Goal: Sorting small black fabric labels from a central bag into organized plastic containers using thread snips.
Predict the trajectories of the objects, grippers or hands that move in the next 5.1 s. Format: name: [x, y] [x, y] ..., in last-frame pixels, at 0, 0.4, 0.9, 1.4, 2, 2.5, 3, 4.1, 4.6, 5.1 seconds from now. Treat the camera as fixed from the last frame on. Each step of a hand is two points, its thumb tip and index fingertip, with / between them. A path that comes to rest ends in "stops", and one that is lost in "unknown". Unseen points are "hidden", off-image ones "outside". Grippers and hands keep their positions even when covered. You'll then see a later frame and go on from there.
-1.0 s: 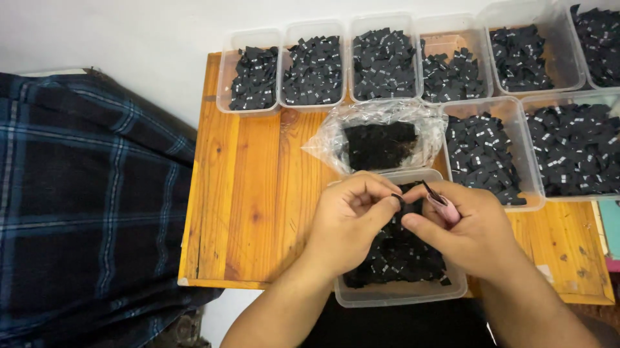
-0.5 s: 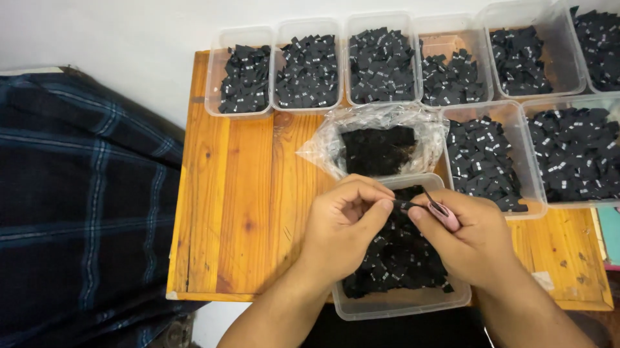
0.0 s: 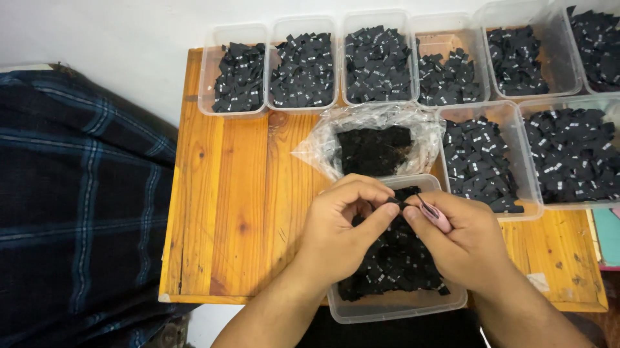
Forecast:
pink thread snips: [434, 215] [434, 215] [434, 217] [440, 215] [439, 220] [438, 220] [449, 214] [417, 211] stops
small black fabric label: [398, 203] [399, 207] [398, 204] [387, 198] [383, 203] [379, 208] [404, 209] [379, 193] [385, 197] [388, 199]
left hand: [394, 204]/[392, 206] [389, 207]/[388, 209] [396, 208]/[393, 204] [389, 205]/[383, 198] [389, 215]/[372, 214] [389, 213]/[374, 219] [398, 214]/[396, 202] [372, 196]/[379, 188] [380, 203]/[380, 196] [385, 204]/[383, 200]
right hand: [409, 211]/[407, 211] [409, 212]/[407, 211] [409, 213]/[412, 225] [409, 219]/[408, 208] [410, 226]/[409, 213] [411, 225]/[406, 212] [411, 218]/[413, 210] [410, 223]/[406, 201] stops

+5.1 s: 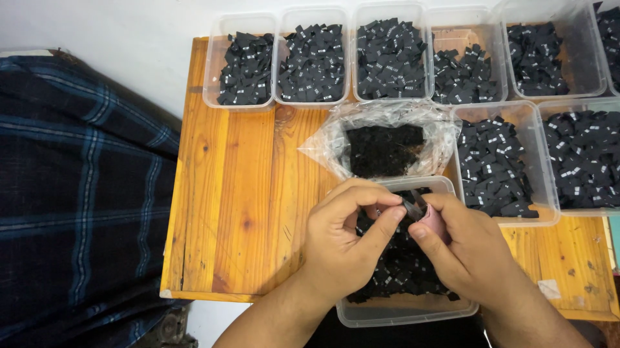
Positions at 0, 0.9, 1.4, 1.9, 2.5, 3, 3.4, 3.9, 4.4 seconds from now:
pink thread snips: [427, 215] [427, 214] [425, 216] [425, 216] [426, 218] [426, 218] [424, 218] [421, 211] [447, 201]
small black fabric label: [404, 203] [397, 195] [397, 198] [398, 199] [402, 204] [402, 205] [399, 204] [396, 196] [389, 189]
left hand: [400, 208]/[399, 204] [390, 203]/[393, 191] [390, 202]/[394, 196] [392, 203]/[398, 203] [399, 207]/[401, 211] [400, 207]/[400, 214] [397, 208]/[399, 214] [391, 201]/[394, 203] [387, 202]/[389, 176]
right hand: [419, 228]/[417, 207] [425, 222]/[412, 204] [424, 222]/[408, 206] [421, 223]/[409, 209] [422, 224]/[411, 208] [423, 224]/[413, 214] [421, 223]/[413, 213] [419, 215]/[406, 206] [423, 211]/[422, 184]

